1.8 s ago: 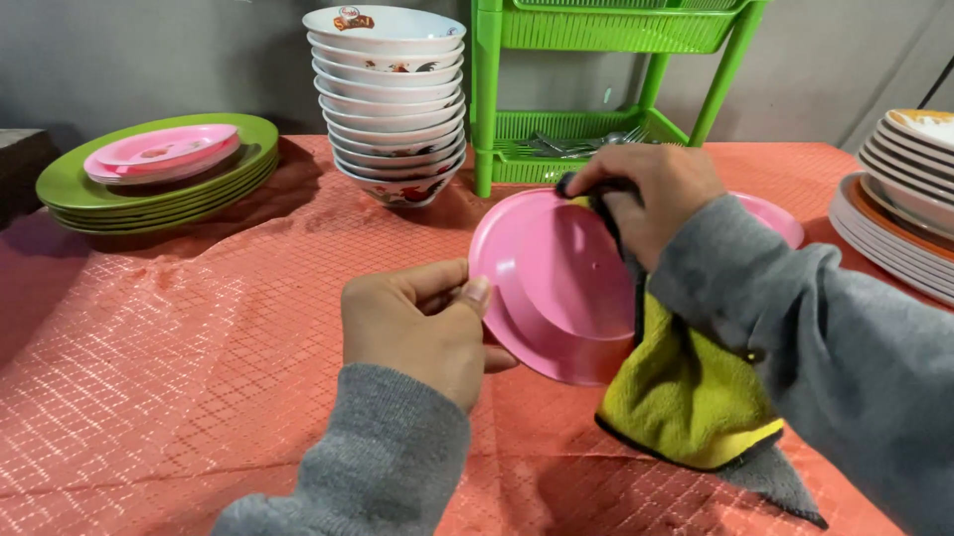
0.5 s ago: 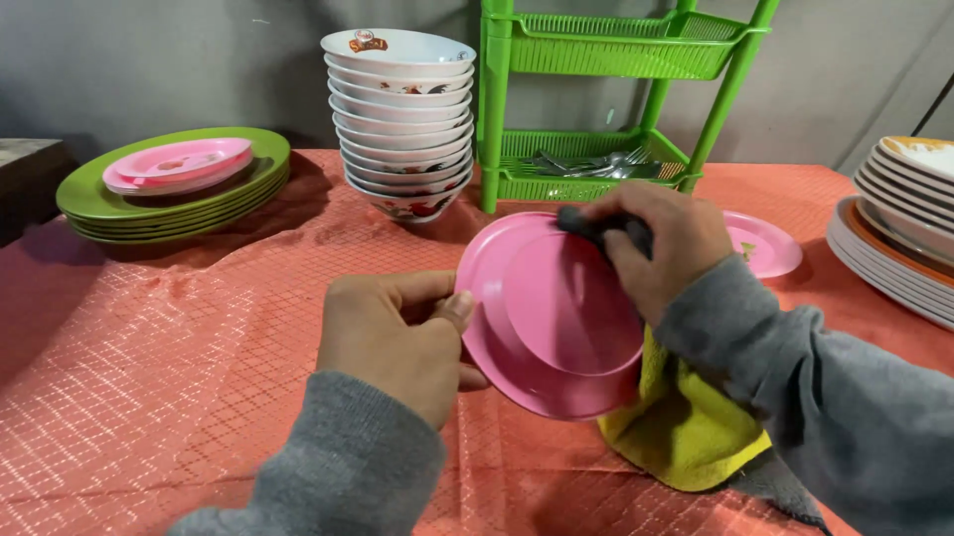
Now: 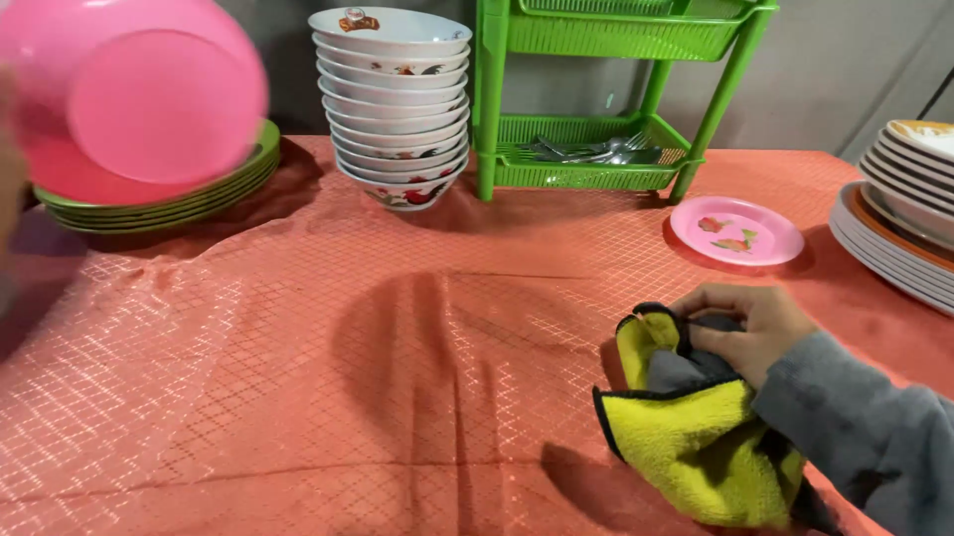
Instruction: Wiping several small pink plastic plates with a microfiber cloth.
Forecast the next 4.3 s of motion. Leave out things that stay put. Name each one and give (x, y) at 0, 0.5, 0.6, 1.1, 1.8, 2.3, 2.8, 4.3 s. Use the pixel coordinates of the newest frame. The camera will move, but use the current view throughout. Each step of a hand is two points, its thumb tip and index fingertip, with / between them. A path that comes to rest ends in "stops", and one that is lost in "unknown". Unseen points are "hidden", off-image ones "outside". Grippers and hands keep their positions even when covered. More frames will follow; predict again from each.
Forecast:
small pink plastic plate: (361, 203) (192, 117) stops
small pink plastic plate: (735, 232) (735, 232) (735, 232) (614, 230) (612, 277) (637, 291) (589, 277) (585, 239)
yellow and gray microfiber cloth: (701, 421) (789, 426) (819, 381) (763, 402) (644, 422) (632, 361) (613, 394) (682, 410)
right hand: (693, 339)/(671, 318) (734, 280)/(742, 303) (749, 261)/(761, 250) (653, 278)/(660, 273) (627, 339)/(590, 308) (573, 341)/(559, 304) (578, 345)/(549, 325) (649, 327)/(612, 303)

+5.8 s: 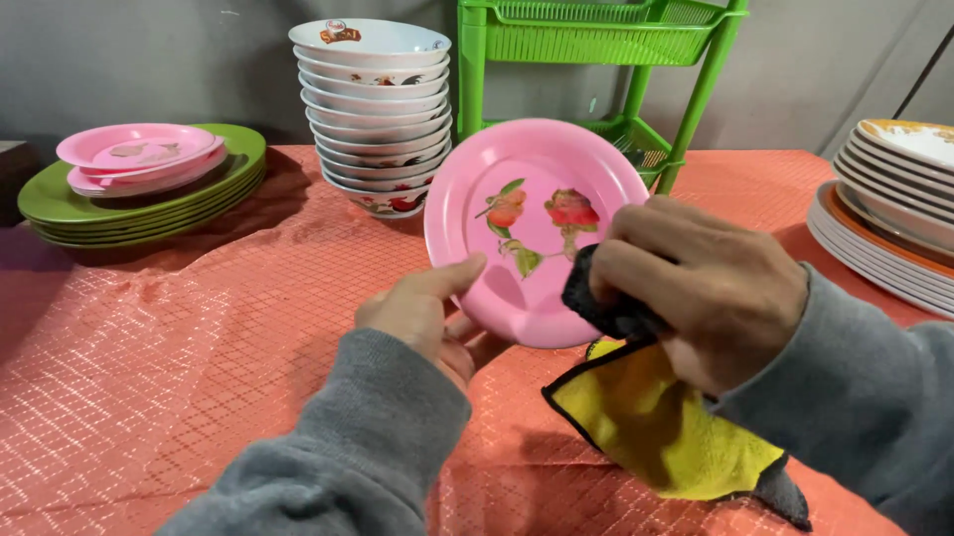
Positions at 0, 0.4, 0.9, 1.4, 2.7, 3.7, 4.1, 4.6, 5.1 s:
small pink plastic plate: (538, 232) (584, 209) (575, 311) (531, 274) (542, 269) (528, 287) (521, 260) (540, 277) (568, 225)
yellow and gray microfiber cloth: (656, 408) (671, 330) (691, 377) (627, 426) (659, 417) (684, 411) (600, 438) (557, 437) (583, 475)
left hand: (478, 263)/(481, 269) (449, 243)/(455, 270) (470, 348)/(505, 317) (490, 325)/(494, 322) (444, 292)/(445, 288) (419, 295)/(438, 303) (478, 319)/(482, 318) (493, 332)/(491, 322) (511, 328)/(526, 315)
right hand: (651, 312)/(607, 295) (662, 193)/(678, 156) (607, 237)/(584, 225) (631, 299)/(636, 288) (659, 263)/(648, 246) (647, 288)/(628, 278) (563, 339)/(561, 330) (543, 349)/(532, 330) (519, 274)/(503, 254)

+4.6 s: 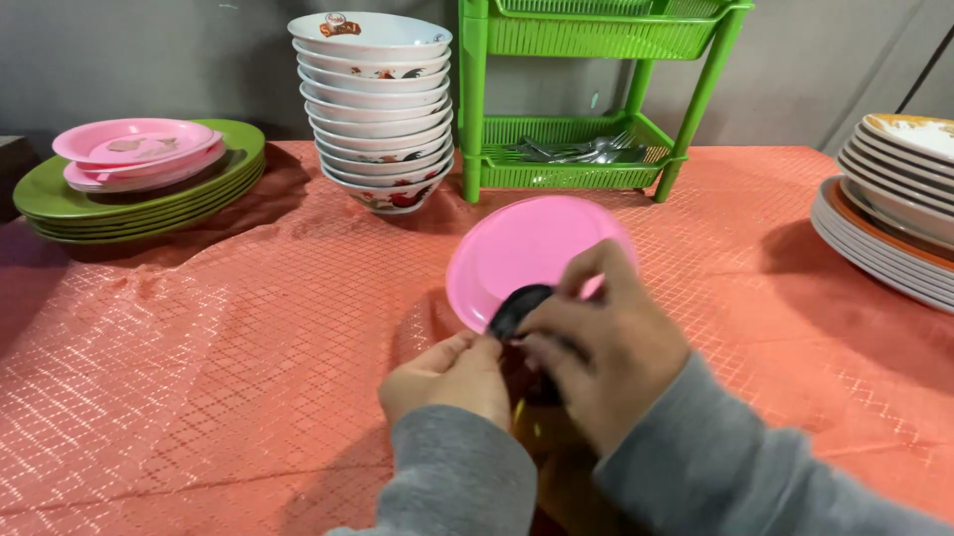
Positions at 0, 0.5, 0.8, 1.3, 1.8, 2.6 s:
small pink plastic plate: (541, 271) (570, 218) (554, 256) (573, 287) (556, 266) (517, 253)
yellow and gray microfiber cloth: (559, 432) (586, 470) (621, 439) (675, 405) (642, 434) (570, 445)
left hand: (494, 326)/(492, 317) (512, 322)/(528, 309) (505, 335)/(521, 311) (524, 351)/(540, 330) (506, 334)/(508, 303) (498, 325)/(512, 323)
right hand: (544, 343)/(533, 325) (521, 268)/(504, 247) (546, 238)/(535, 221) (607, 202)/(606, 194) (636, 254)/(626, 227) (565, 332)/(550, 302)

